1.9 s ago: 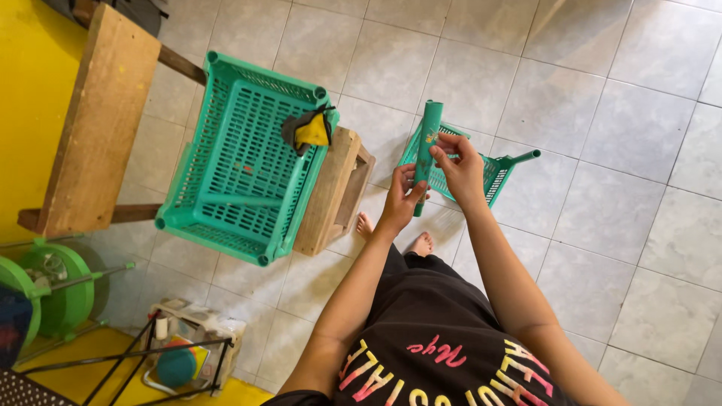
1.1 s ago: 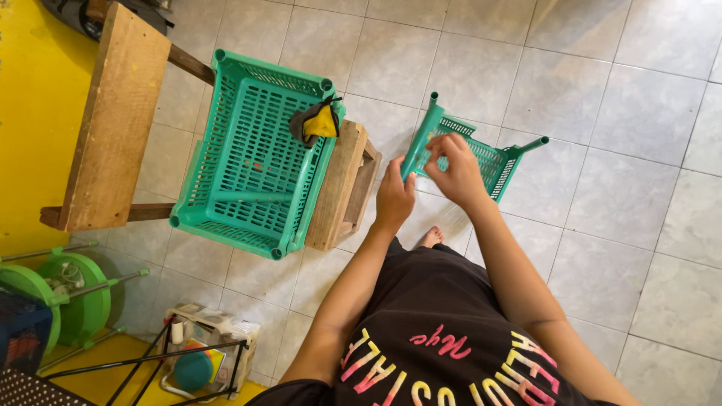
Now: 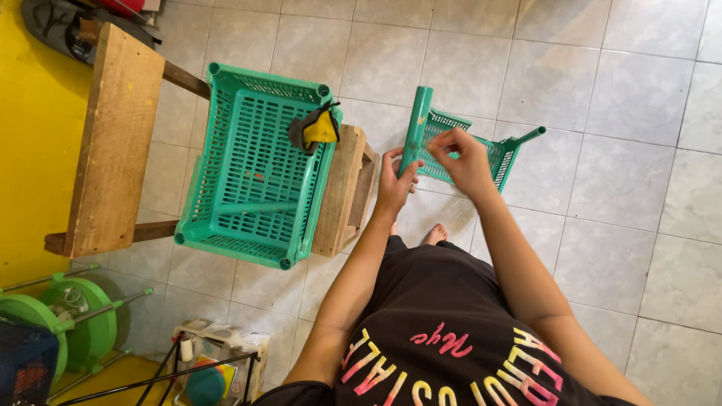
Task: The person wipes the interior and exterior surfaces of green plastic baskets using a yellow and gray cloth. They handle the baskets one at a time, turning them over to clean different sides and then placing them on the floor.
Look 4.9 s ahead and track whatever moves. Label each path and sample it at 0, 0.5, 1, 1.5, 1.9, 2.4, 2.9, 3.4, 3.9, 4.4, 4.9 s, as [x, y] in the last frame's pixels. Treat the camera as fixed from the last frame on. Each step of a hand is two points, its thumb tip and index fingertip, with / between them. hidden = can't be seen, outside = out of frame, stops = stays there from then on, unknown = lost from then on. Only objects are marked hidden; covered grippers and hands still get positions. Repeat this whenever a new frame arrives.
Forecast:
green plastic tube leg: [414, 138] [419, 135] [415, 139] [393, 136] [392, 128] [314, 150] [297, 157] [338, 127] [335, 124] [342, 128] [371, 137]
yellow and gray cloth: [315, 129] [315, 129] [315, 129] [315, 129] [315, 129] [322, 119] [309, 155] [340, 151] [348, 168] [355, 174] [367, 139]
left hand: [414, 164]/[408, 152] [411, 154]/[414, 141] [405, 154]/[414, 150] [385, 151]/[401, 143] [383, 153]/[396, 144] [320, 162]/[337, 168] [302, 175]/[314, 170] [334, 152]/[347, 149] [324, 151]/[349, 158] [331, 156]/[345, 161] [361, 164]/[365, 170]
right hand: [429, 149]/[436, 146] [433, 143]/[431, 143] [434, 148]/[431, 141] [412, 152]/[413, 147] [401, 142]/[403, 143] [332, 144]/[331, 130] [324, 136]/[328, 133] [349, 132]/[353, 125] [352, 155]/[349, 133] [356, 155]/[346, 139] [394, 102]/[386, 107]

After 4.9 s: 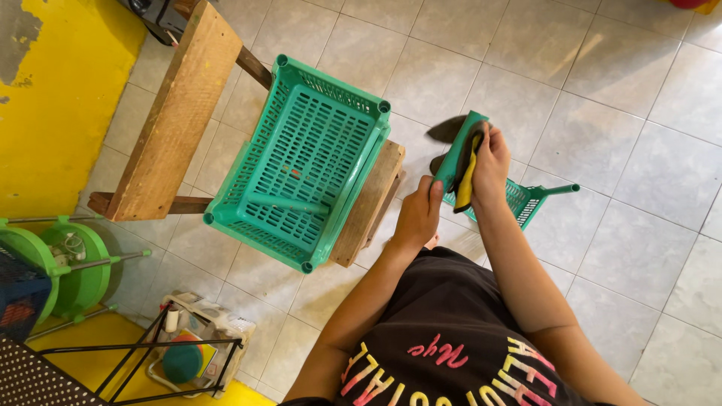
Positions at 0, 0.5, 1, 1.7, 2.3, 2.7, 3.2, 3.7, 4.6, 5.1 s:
green plastic tube leg: [453, 160] [445, 152] [417, 141] [408, 136] [403, 139] [398, 146] [380, 151] [350, 171] [476, 175] [460, 186]
yellow and gray cloth: [463, 164] [449, 156] [426, 185] [425, 177] [413, 185] [417, 190] [408, 168] [369, 141] [336, 163] [336, 163]
left hand: [438, 184]/[436, 189] [428, 175]/[430, 186] [400, 167]/[416, 175] [392, 164]/[409, 169] [394, 170]/[400, 169] [390, 173]/[401, 177] [368, 175]/[391, 179] [348, 184]/[367, 185] [464, 185]/[467, 173] [447, 190]/[458, 180]
right hand: [483, 131]/[473, 134] [470, 120]/[457, 121] [428, 150]/[420, 149] [440, 143]/[417, 150] [414, 165]/[401, 145] [411, 164]/[403, 161] [414, 130]/[400, 145] [372, 171]/[367, 160] [480, 183]/[480, 174] [456, 193]/[464, 185]

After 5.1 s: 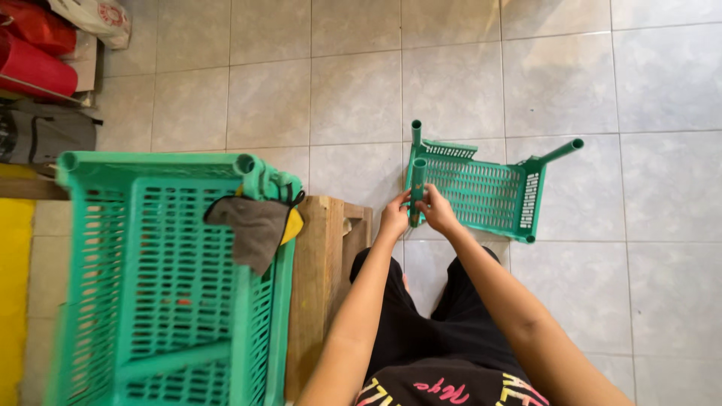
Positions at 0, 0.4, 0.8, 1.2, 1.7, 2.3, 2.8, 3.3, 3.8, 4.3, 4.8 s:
green plastic tube leg: [416, 192] [418, 199] [432, 198] [435, 205] [423, 218] [421, 222] [428, 222] [428, 223] [427, 221] [389, 195] [389, 195]
green plastic basket with legs: [474, 192] [474, 192] [452, 219] [476, 208] [484, 200] [486, 197] [494, 194] [499, 191] [453, 156] stops
left hand: [404, 204]/[411, 185] [391, 204]/[390, 209] [411, 221]/[406, 215] [414, 223]/[417, 216] [417, 217]/[419, 214] [420, 217]/[424, 214] [431, 224]/[429, 218] [429, 224]/[425, 216] [410, 207]/[423, 207] [409, 205]/[406, 202] [355, 223]/[360, 209]
right hand: [417, 203]/[421, 187] [415, 210]/[421, 198] [428, 209]/[433, 200] [433, 215]/[438, 204] [421, 227]/[424, 212] [422, 230]/[422, 217] [424, 231]/[423, 220] [422, 230]/[427, 224] [418, 231]/[423, 222] [425, 230]/[425, 204] [367, 243]/[361, 219]

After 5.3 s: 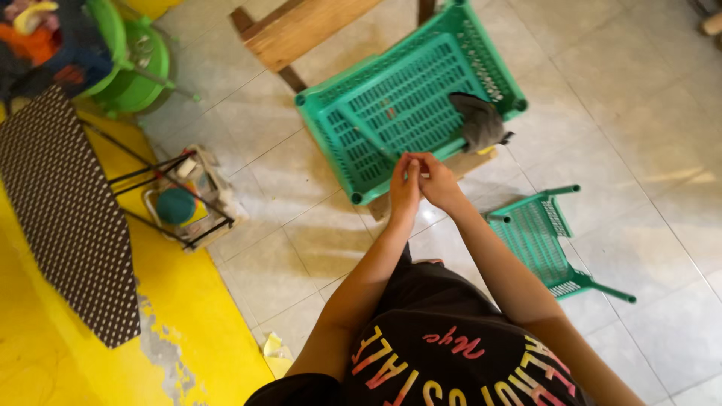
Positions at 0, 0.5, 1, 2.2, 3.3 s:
green plastic tube leg: [368, 133] [349, 143] [369, 127] outside [534, 350]
green plastic basket with legs: [538, 248] [538, 248] [538, 248] [538, 248] [505, 263]
left hand: [412, 162]/[406, 153] [340, 155]/[356, 159] [370, 143]/[374, 135] [592, 402]/[610, 397] [500, 324]/[506, 328]
right hand: [414, 170]/[413, 155] [365, 174]/[374, 152] [378, 165]/[376, 153] outside/[618, 405] [521, 345]/[532, 349]

